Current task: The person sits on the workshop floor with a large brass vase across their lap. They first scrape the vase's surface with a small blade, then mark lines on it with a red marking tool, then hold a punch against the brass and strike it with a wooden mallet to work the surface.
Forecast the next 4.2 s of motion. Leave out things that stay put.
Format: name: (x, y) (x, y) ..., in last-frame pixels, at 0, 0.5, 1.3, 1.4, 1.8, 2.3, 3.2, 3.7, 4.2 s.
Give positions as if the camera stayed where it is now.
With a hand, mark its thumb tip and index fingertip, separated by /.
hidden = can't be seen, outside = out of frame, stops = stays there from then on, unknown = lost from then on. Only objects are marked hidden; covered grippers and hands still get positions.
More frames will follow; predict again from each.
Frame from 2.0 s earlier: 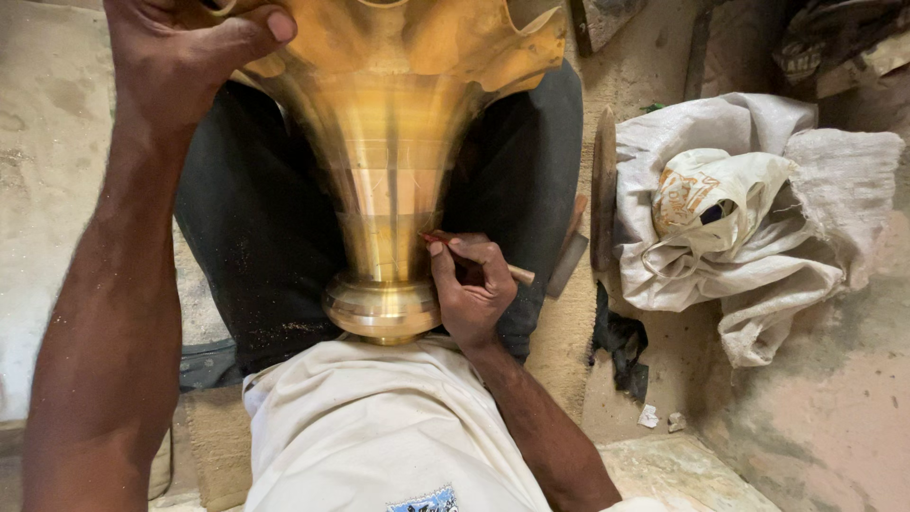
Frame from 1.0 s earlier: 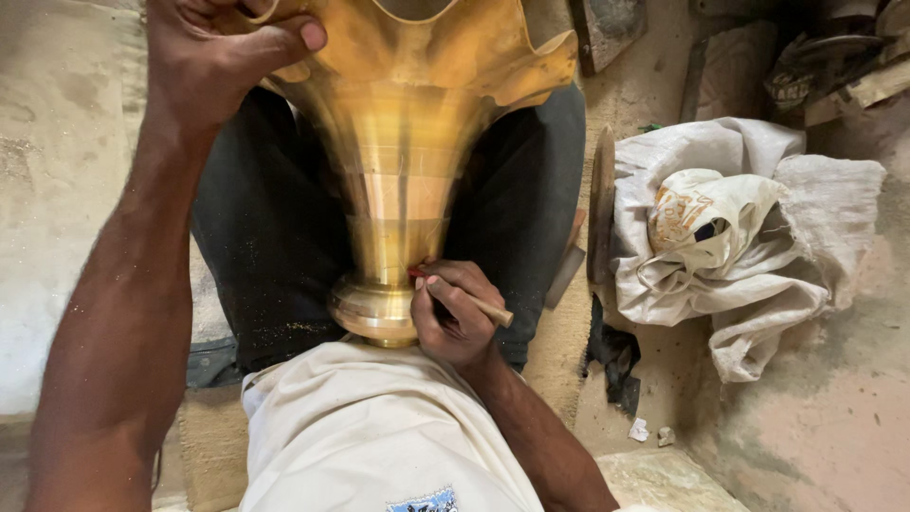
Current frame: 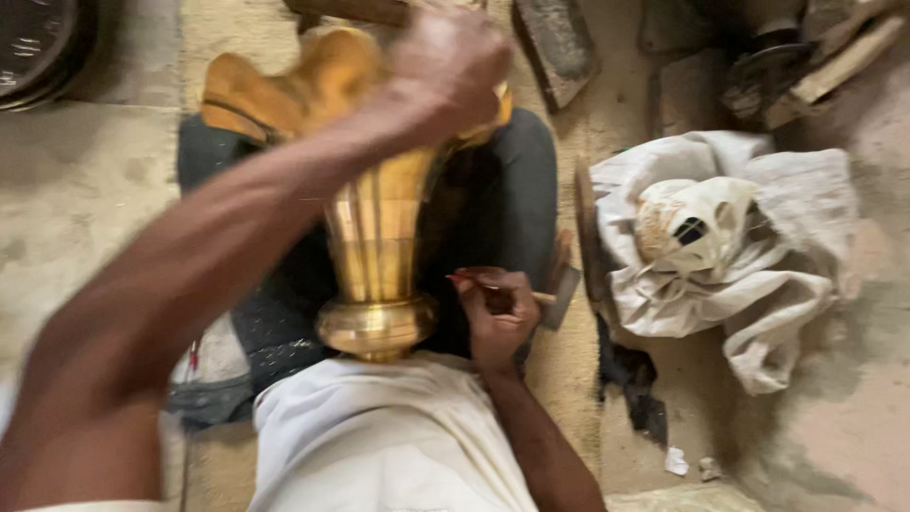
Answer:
large brass vase with fluted rim: (375, 192) (408, 186) (414, 164) (412, 165) (408, 170) (406, 172) (416, 186) (410, 189) (392, 191)
red-tipped metal engraving tool: (500, 289) (457, 252) (438, 219) (437, 220) (435, 229) (439, 237) (451, 262) (473, 276) (485, 266)
left hand: (484, 77)/(479, 72) (405, 61)/(347, 76) (433, 49)/(392, 65) (432, 48)/(391, 67) (431, 56)/(377, 72) (427, 59)/(372, 75) (425, 80)/(400, 83) (410, 81)/(390, 84) (351, 99)/(334, 75)
right hand: (468, 280)/(482, 279) (421, 250)/(424, 246) (416, 219)/(419, 214) (414, 218)/(416, 215) (422, 233)/(419, 228) (432, 247)/(427, 241) (429, 268)/(432, 264) (440, 289)/(444, 279) (461, 257)/(476, 257)

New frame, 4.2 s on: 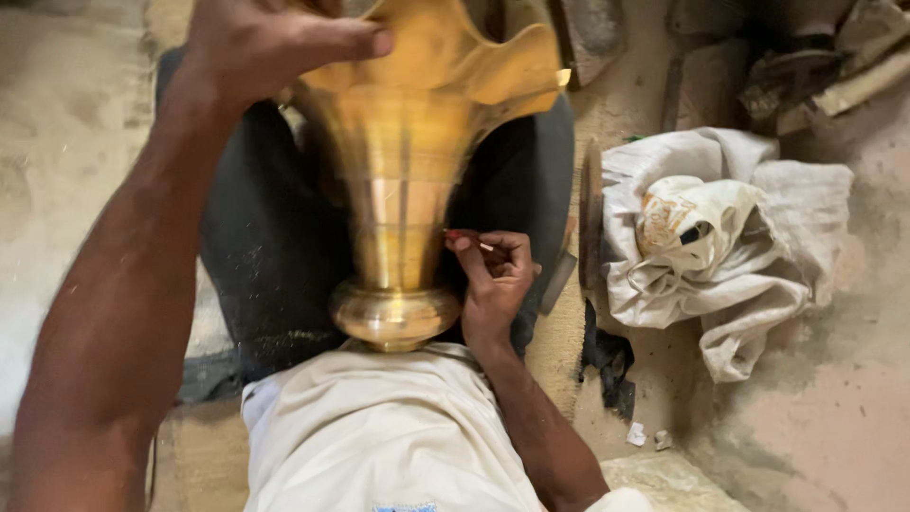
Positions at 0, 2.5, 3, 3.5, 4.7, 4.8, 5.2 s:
red-tipped metal engraving tool: (491, 250) (486, 268) (482, 272) (484, 272) (465, 294) (474, 284) (516, 277)
right hand: (466, 240)/(482, 240) (450, 258)/(464, 264) (444, 263)/(456, 268) (446, 263)/(458, 269) (426, 285)/(438, 281) (436, 276)/(450, 270) (485, 266)/(504, 266)

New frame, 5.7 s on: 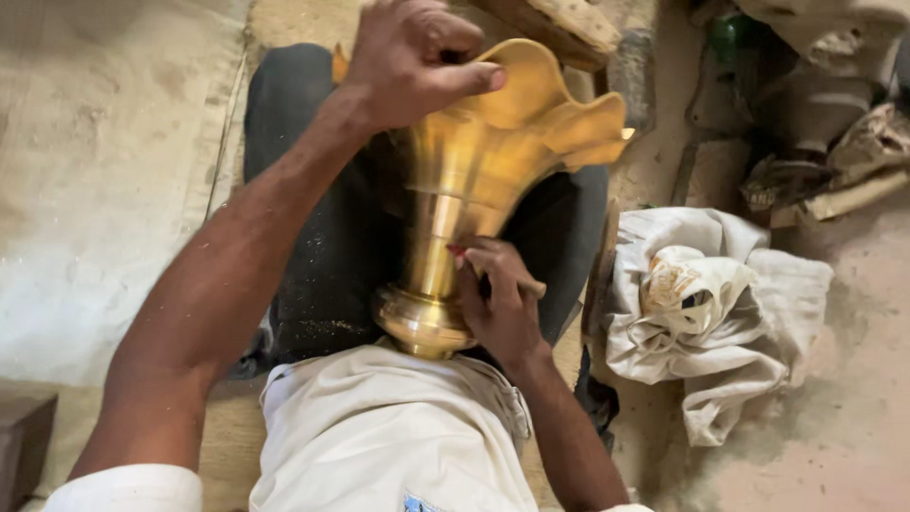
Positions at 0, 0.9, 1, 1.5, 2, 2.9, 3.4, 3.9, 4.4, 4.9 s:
large brass vase with fluted rim: (466, 188) (467, 181) (468, 181) (464, 182) (463, 182) (453, 191) (454, 193) (439, 163) (429, 199) (435, 203)
red-tipped metal engraving tool: (498, 270) (490, 238) (490, 241) (492, 251) (492, 254) (505, 288) (502, 297) (523, 268) (508, 271) (517, 265)
left hand: (497, 71)/(436, 78) (524, 70)/(474, 76) (525, 73)/(470, 79) (512, 76)/(453, 75) (504, 73)/(437, 74) (453, 79)/(441, 76) (447, 79)/(435, 68) (404, 11)/(368, 24) (331, 72)/(304, 109) (352, 81)/(331, 93)
right hand: (462, 260)/(468, 252) (467, 232)/(473, 227) (467, 235)/(473, 230) (476, 254)/(475, 248) (475, 261)/(478, 257) (464, 286)/(473, 280) (460, 297)/(471, 292) (508, 262)/(522, 258) (481, 261)/(490, 260) (490, 254)/(506, 256)

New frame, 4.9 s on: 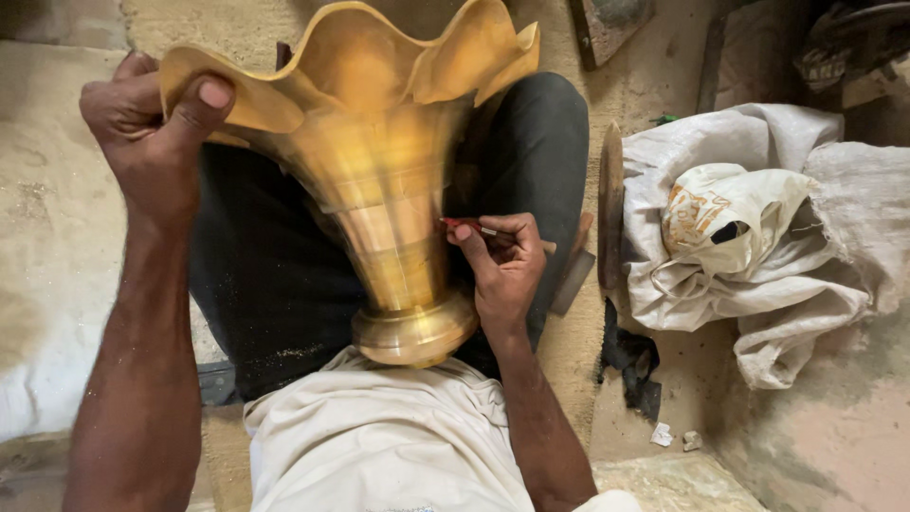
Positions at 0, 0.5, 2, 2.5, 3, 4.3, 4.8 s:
red-tipped metal engraving tool: (498, 233) (499, 232) (498, 266) (499, 273) (493, 296) (502, 241) hidden
left hand: (225, 91)/(224, 105) (227, 94)/(225, 117) (248, 91)/(248, 97) (253, 95)/(251, 103) (261, 94)/(255, 101) outside (276, 207)/(229, 175)
right hand: (464, 229)/(483, 225) (465, 230)/(481, 229) (460, 260)/(473, 263) (460, 269)/(472, 270) (449, 287)/(457, 288) (491, 243)/(482, 226) (558, 190)/(594, 173)

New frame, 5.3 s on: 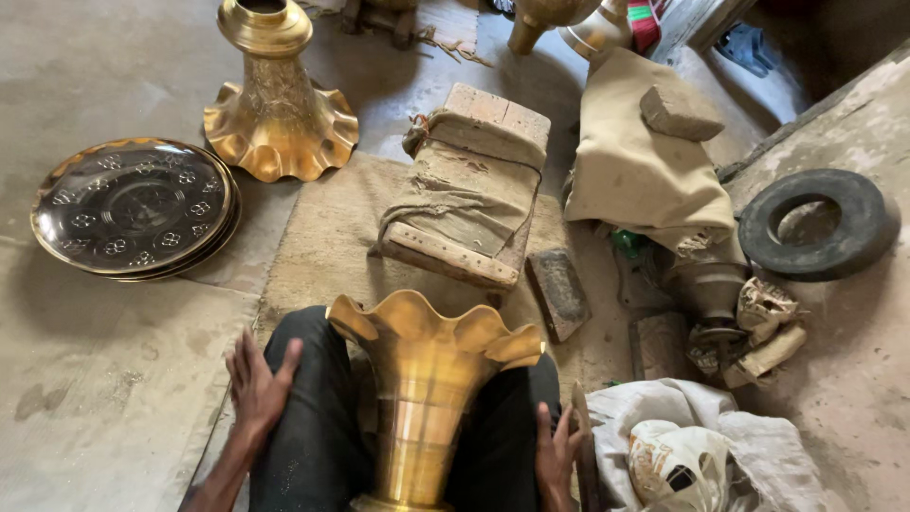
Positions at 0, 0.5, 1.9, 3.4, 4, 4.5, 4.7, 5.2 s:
red-tipped metal engraving tool: hidden hidden (400, 387) (408, 400) (406, 403) (398, 415) (400, 428) (391, 432)
wooden stick mallet: hidden hidden outside (489, 333) (475, 340) (463, 334) (458, 347) (420, 342)
left hand: (300, 341)/(241, 323) (361, 383)/(354, 345) (414, 417)/(416, 386) (424, 415)/(406, 373) (423, 420)/(407, 385) (415, 432)/(396, 407) (413, 436)/(394, 417) (415, 437)/(391, 426)
right hand: (544, 409)/(572, 405) (558, 413)/(572, 358) (599, 505)/(602, 480) (521, 335)/(510, 322) (503, 340)/(499, 329) (490, 336)/(480, 323) (472, 345)/(463, 336) (465, 354)/(458, 345)

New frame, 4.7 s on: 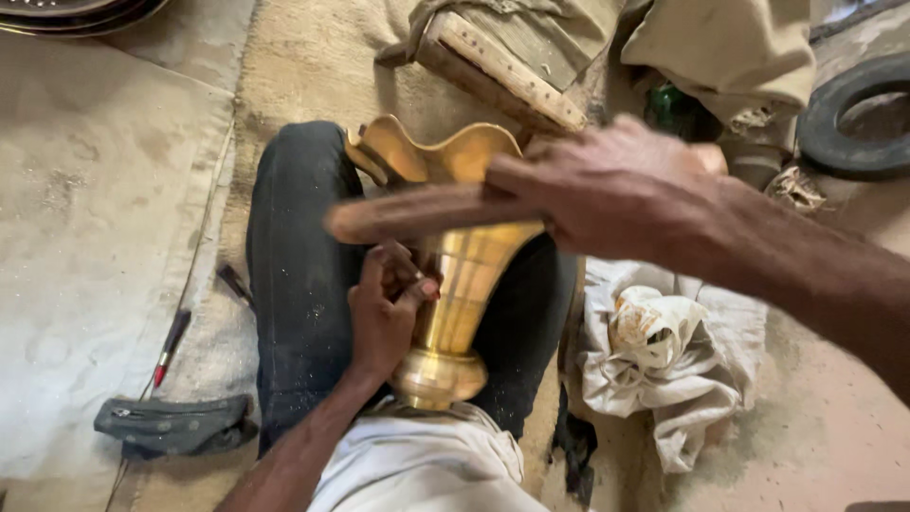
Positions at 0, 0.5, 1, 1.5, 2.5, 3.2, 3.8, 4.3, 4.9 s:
red-tipped metal engraving tool: (414, 270) (405, 273) (404, 277) (404, 280) (439, 270) (425, 274) (421, 284) (412, 294) (416, 300)
wooden stick mallet: (519, 196) (477, 183) (474, 213) (543, 242) (513, 213) (508, 239) (491, 214) (479, 254) (488, 247)
left hand: (427, 279)/(407, 259) (431, 281)/(406, 268) (430, 283)/(405, 275) (425, 285)/(401, 270) (437, 294)/(441, 262) (435, 296)/(424, 261) (425, 305)/(419, 277) (426, 309)/(413, 289) (433, 317)/(418, 293)
right hand: (532, 196)/(518, 183) (526, 205)/(515, 193) (531, 238)/(510, 215) (563, 249)/(533, 222) (568, 273)/(544, 226) (576, 264)/(545, 217) (576, 273)/(549, 235) (566, 289)/(532, 240) (570, 293)/(547, 233)

